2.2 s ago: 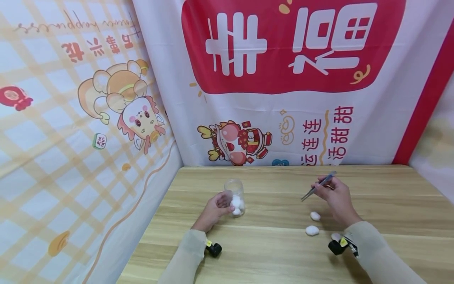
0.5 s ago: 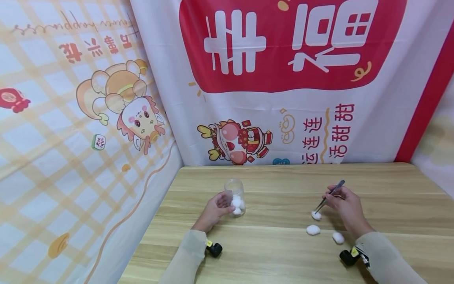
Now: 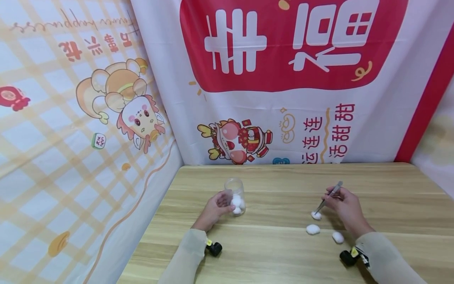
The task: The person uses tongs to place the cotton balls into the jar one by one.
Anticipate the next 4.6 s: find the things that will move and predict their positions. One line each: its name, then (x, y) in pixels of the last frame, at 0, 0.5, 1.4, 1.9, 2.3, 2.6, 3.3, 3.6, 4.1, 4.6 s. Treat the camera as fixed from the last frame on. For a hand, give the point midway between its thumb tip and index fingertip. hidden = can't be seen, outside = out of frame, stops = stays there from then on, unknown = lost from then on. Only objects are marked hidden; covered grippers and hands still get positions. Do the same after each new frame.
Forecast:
metal tweezers: (328, 198) (327, 199) (326, 191) (324, 189) (322, 187) (319, 186) (314, 184) (309, 183) (303, 180) (297, 176)
small white cotton ball: (316, 215) (315, 218) (311, 209) (308, 207) (307, 205) (304, 204) (297, 202) (292, 200) (286, 198) (281, 193)
right hand: (321, 192) (320, 193) (319, 186) (317, 184) (316, 182) (313, 180) (307, 177) (303, 176) (297, 174) (293, 169)

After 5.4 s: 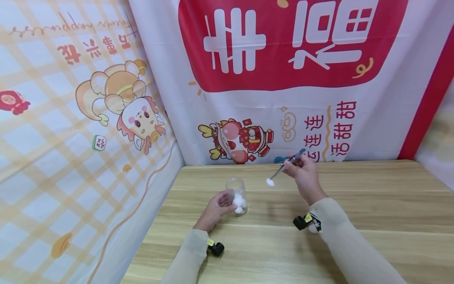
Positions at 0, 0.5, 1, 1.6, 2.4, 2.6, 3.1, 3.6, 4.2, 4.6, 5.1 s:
metal tweezers: (287, 164) (278, 162) (269, 162) (261, 161) (257, 163) (256, 163) (255, 165) (258, 166) (256, 168) (259, 166) (264, 165)
small white cotton ball: (270, 182) (261, 181) (252, 181) (245, 180) (240, 181) (239, 181) (239, 182) (240, 182) hidden hidden hidden
right hand: (283, 158) (274, 157) (265, 156) (257, 156) (253, 157) (252, 157) (252, 160) (255, 161) (253, 161) (256, 161) (261, 160)

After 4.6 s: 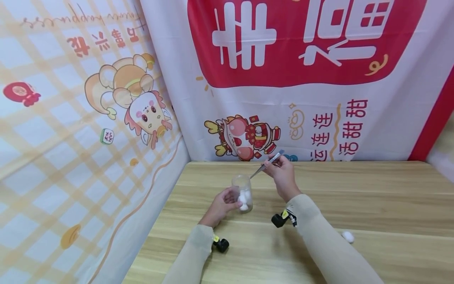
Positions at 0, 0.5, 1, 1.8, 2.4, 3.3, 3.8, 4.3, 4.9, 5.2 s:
metal tweezers: (266, 164) (271, 163) (276, 164) (278, 167) (278, 167) (281, 169) (283, 169) (282, 170) stops
right hand: (263, 159) (268, 158) (273, 158) (274, 160) (275, 161) (278, 162) (279, 164) stops

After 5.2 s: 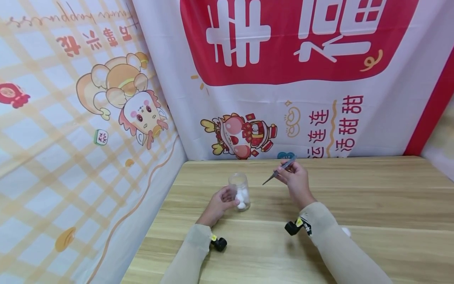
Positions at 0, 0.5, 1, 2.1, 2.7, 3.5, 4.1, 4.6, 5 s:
metal tweezers: (279, 171) (281, 173) (284, 172) (305, 174) (319, 181) (326, 192) (330, 199) (331, 202) (330, 203)
right hand: (276, 164) (278, 166) (281, 166) (299, 168) (311, 175) (319, 184) (323, 192) (322, 196) (323, 197)

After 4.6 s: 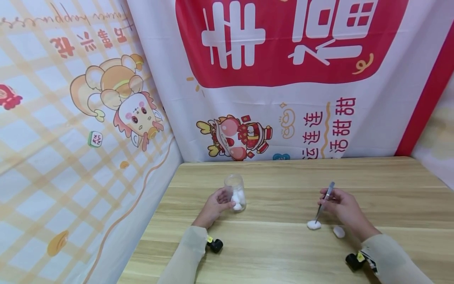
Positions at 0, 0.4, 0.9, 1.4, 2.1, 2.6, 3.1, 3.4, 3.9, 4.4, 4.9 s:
metal tweezers: (325, 202) (325, 203) (325, 201) (326, 196) (324, 185) (322, 180) (317, 174) (311, 174) (303, 168) (296, 165) (289, 163)
oval white cotton ball: (314, 225) (314, 225) (315, 224) (314, 218) (310, 206) (307, 202) (301, 196) (296, 194) (287, 189) (280, 186) (273, 184)
right hand: (317, 196) (317, 197) (318, 194) (319, 188) (317, 177) (315, 172) (310, 168) (305, 165) (297, 162) (290, 158) (283, 156)

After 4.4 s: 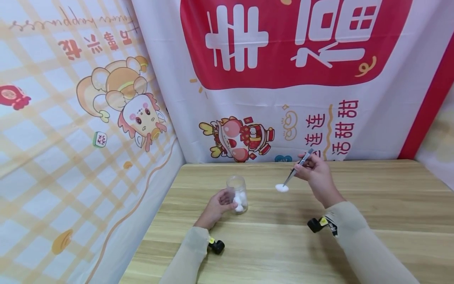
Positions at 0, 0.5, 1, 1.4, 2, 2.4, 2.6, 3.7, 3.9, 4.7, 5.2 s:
metal tweezers: (298, 166) (291, 164) (285, 164) (281, 164) (275, 164) (270, 164) (268, 164) (260, 163) stops
oval white cotton ball: (282, 188) (275, 186) (269, 184) (264, 183) (257, 182) (253, 182) (251, 182) (241, 181) (240, 180) hidden hidden
right hand: (292, 160) (286, 158) (280, 157) (277, 157) (270, 157) (266, 157) (265, 158) (257, 158) stops

